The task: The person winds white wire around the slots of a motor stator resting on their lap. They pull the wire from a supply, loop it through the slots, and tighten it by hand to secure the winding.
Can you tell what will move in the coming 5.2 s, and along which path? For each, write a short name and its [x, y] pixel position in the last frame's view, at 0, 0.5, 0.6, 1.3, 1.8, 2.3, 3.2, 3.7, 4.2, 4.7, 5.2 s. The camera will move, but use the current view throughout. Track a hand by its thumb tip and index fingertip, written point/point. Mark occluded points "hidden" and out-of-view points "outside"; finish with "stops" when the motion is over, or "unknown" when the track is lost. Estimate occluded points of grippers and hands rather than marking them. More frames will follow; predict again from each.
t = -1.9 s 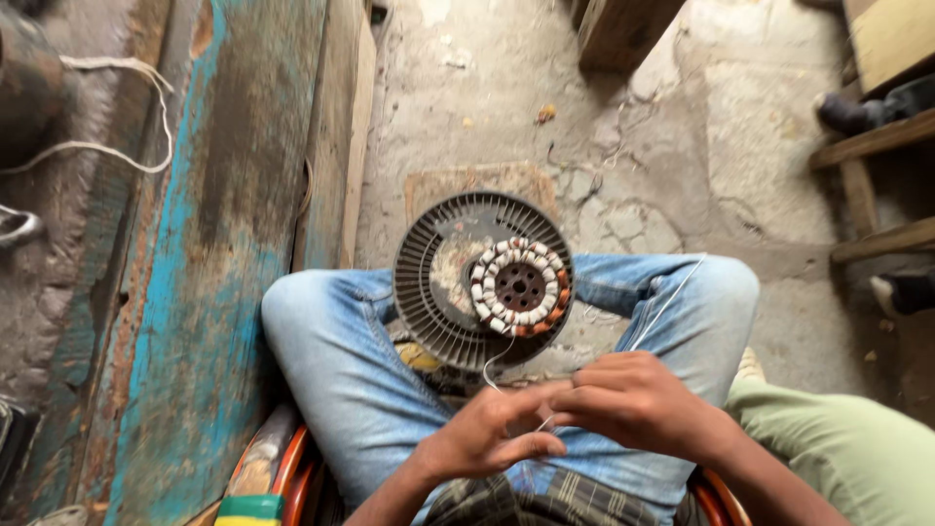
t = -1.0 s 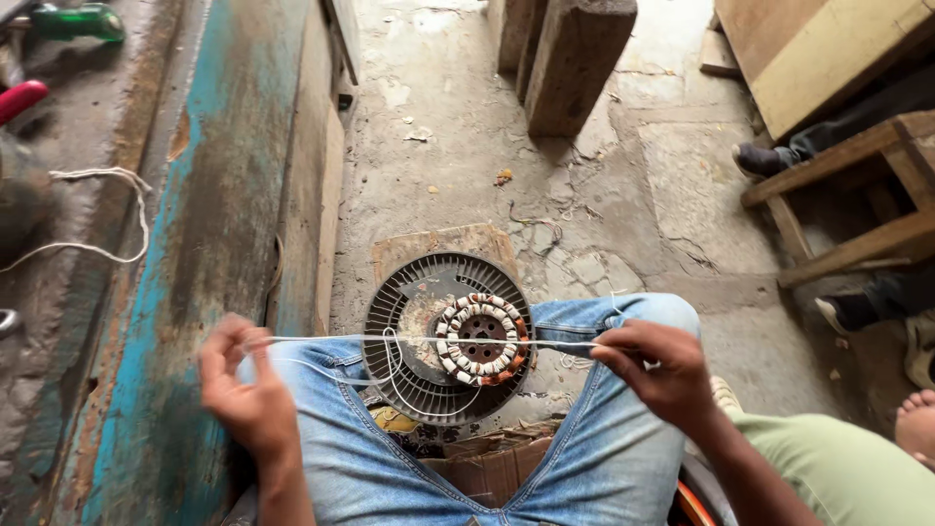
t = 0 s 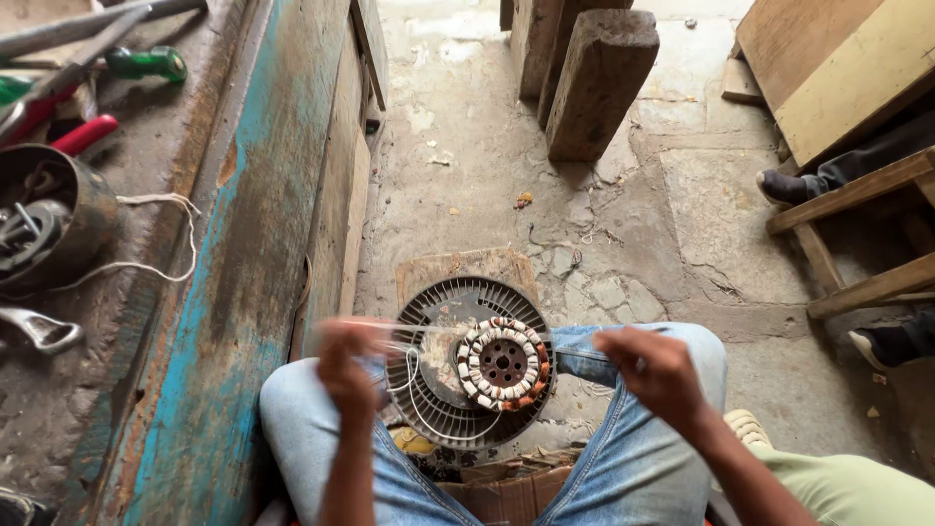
long white winding string: [453, 332] [481, 352] [449, 326] [459, 330] [430, 333] [444, 338] [511, 404] [509, 407] [457, 331] [503, 420] [456, 341]
left hand: [365, 330]/[384, 339] [443, 345]/[454, 352] [359, 307]/[366, 309] [433, 359]/[417, 330] [334, 331]/[326, 322] [347, 322]/[353, 320] [503, 415]/[511, 403] [508, 413]/[500, 388] [370, 336]/[368, 325] [507, 438]/[503, 402] [456, 389]/[439, 364]
right hand: [594, 353]/[592, 344] [563, 381]/[567, 369] [575, 363]/[578, 352] [545, 387]/[547, 379] [565, 363]/[565, 358] [570, 369]/[568, 360] [535, 417]/[536, 407] [529, 415]/[531, 404] [556, 384]/[557, 375] [526, 433]/[532, 422] [539, 414]/[544, 407]

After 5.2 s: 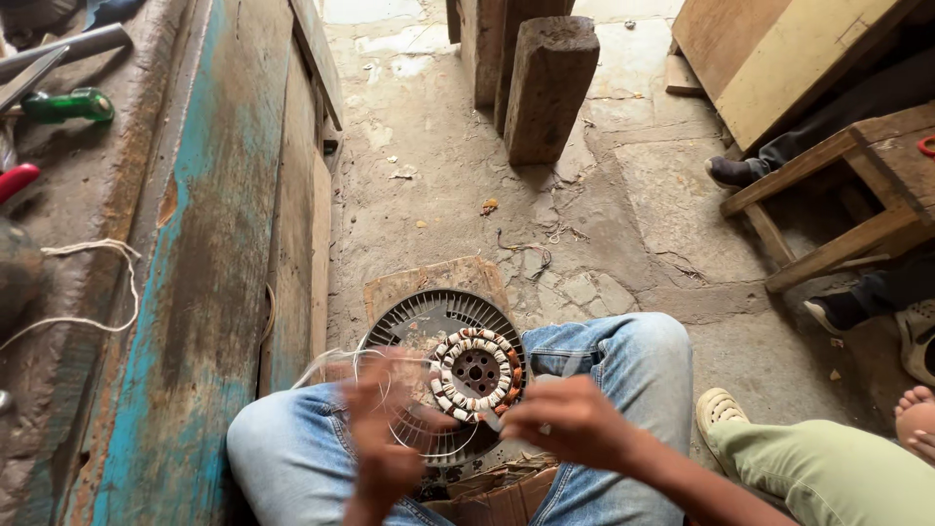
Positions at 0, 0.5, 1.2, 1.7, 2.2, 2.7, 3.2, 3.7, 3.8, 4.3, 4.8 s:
long white winding string: [421, 362] [409, 377] [420, 380] [500, 366] [541, 314] [556, 373] [476, 425] [485, 407] [487, 405] [515, 418] [471, 425]
left hand: [427, 412]/[406, 388] [331, 388]/[316, 372] [432, 415]/[407, 382] [460, 413]/[470, 412] [494, 427]/[501, 425] [449, 500]/[447, 513] [456, 448]/[454, 428] [468, 432]/[479, 416] [463, 433]/[472, 415] [471, 433]/[482, 418] [466, 433]/[474, 428]
right hand: [513, 425]/[517, 418] [536, 394]/[536, 390] [505, 435]/[512, 427] [552, 325]/[531, 326] [592, 210]/[579, 211] [682, 231]/[676, 228] [540, 391]/[522, 387] [524, 395]/[514, 379] [521, 393]/[514, 377] [501, 399]/[588, 344] [446, 441]/[439, 396]

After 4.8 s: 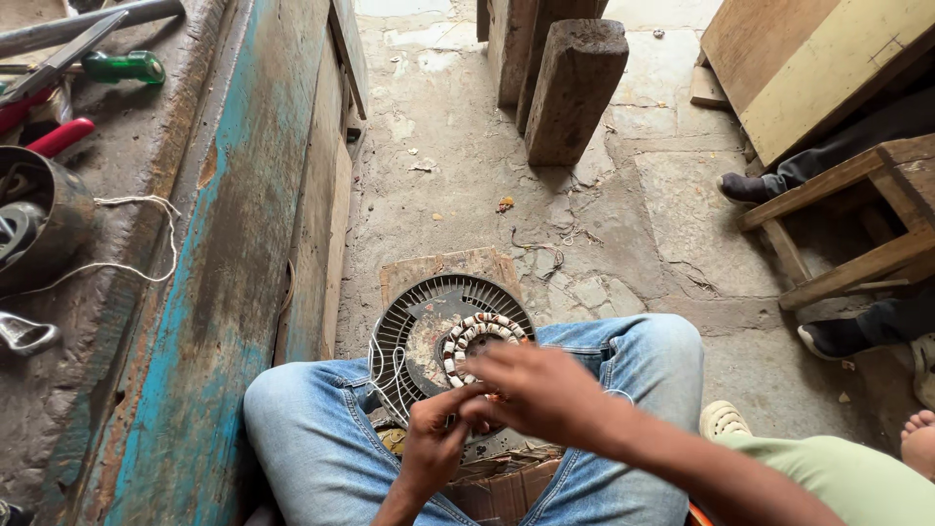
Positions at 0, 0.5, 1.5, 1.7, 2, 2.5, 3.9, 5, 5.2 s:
long white winding string: [489, 396] [494, 392] [515, 370] [516, 377] [514, 377] [510, 375] [498, 400] [534, 386] [523, 392]
left hand: [482, 404]/[490, 401] [480, 401]/[480, 395] [481, 404]/[487, 373] [487, 403]/[488, 370] [488, 401]/[486, 370] [494, 406]/[488, 374] [505, 421]/[503, 405] [474, 435]/[487, 450] [477, 432]/[487, 445]
right hand: [467, 405]/[463, 363] [505, 392]/[511, 381] [534, 367]/[531, 369] [536, 369]/[537, 373] [536, 373]/[537, 375] [516, 364]/[523, 362] [502, 447]/[488, 428] [703, 314]/[694, 290] [617, 399]/[597, 386]

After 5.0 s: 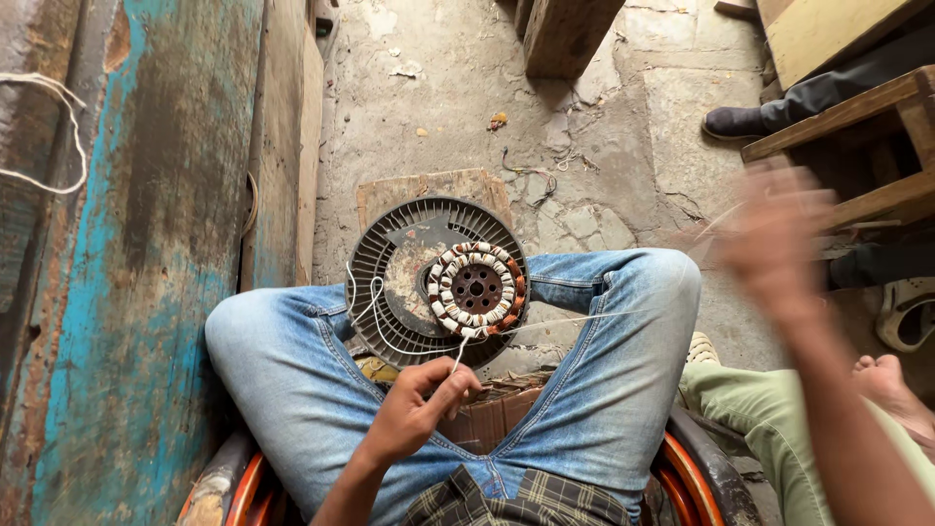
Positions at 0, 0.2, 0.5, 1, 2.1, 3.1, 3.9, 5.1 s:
long white winding string: [526, 326] [515, 332] [543, 317] [513, 348] [567, 311] [541, 318] [547, 313] [577, 307]
left hand: [464, 376]/[476, 390] [467, 373]/[477, 385] [448, 365]/[452, 378] [430, 320]/[445, 328] [474, 365]/[452, 375] [465, 360]/[464, 372] [469, 362]/[466, 372] [466, 353]/[466, 370]
right hand: [706, 257]/[700, 232] [608, 341]/[590, 327] [782, 207]/[783, 216] [560, 369]/[545, 358] [777, 217]/[779, 222] [604, 321]/[600, 290] [685, 284]/[672, 273] [744, 227]/[748, 206]

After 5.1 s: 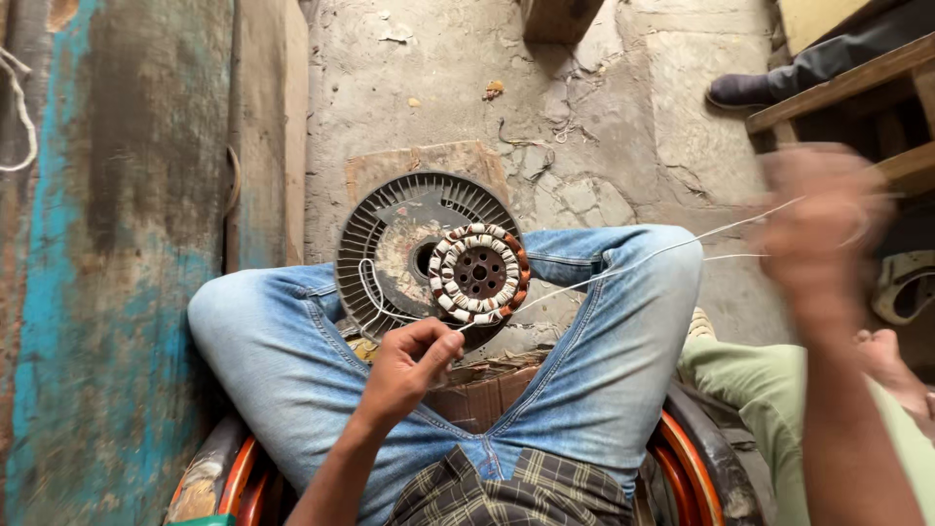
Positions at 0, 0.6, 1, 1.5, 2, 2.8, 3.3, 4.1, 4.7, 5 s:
long white winding string: [570, 288] [574, 292] [566, 279] [447, 319] [455, 328] [542, 298] [467, 340] [463, 330] [484, 291] [479, 278]
left hand: [456, 339]/[457, 355] [434, 342]/[439, 361] [421, 350]/[438, 361] [390, 354]/[410, 360] [407, 362]/[424, 374] [426, 364]/[448, 374] [399, 348]/[430, 357] [429, 368]/[459, 376] [424, 227]/[411, 205] [465, 325]/[461, 297]
right hand: [742, 202]/[747, 180] [689, 231]/[715, 201] [790, 206]/[770, 206] [640, 288]/[621, 283] [610, 318]/[596, 308] [736, 208]/[737, 204] [515, 315]/[491, 302] [479, 354]/[465, 334] [487, 335]/[488, 328] [490, 330]/[488, 323]

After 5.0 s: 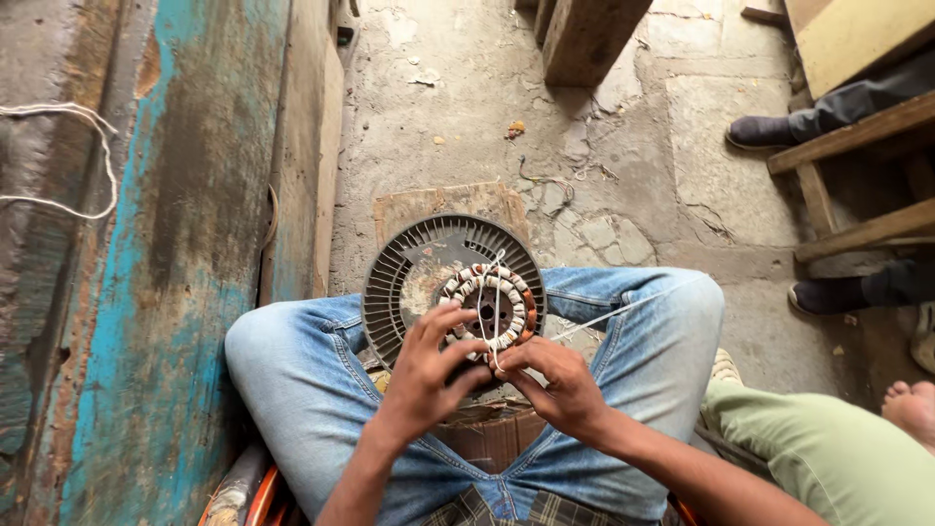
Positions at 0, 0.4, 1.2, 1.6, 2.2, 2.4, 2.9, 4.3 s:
long white winding string: [497, 324] [492, 336] [484, 339] [483, 333] [482, 334] [555, 354] [537, 360] [580, 372]
right hand: [506, 376]/[505, 369] [492, 370]/[495, 367] [484, 322]/[492, 320] [478, 292]/[490, 292] [545, 331]/[555, 306] [681, 372]/[657, 348] [552, 381]/[558, 352] [495, 439]/[509, 452]

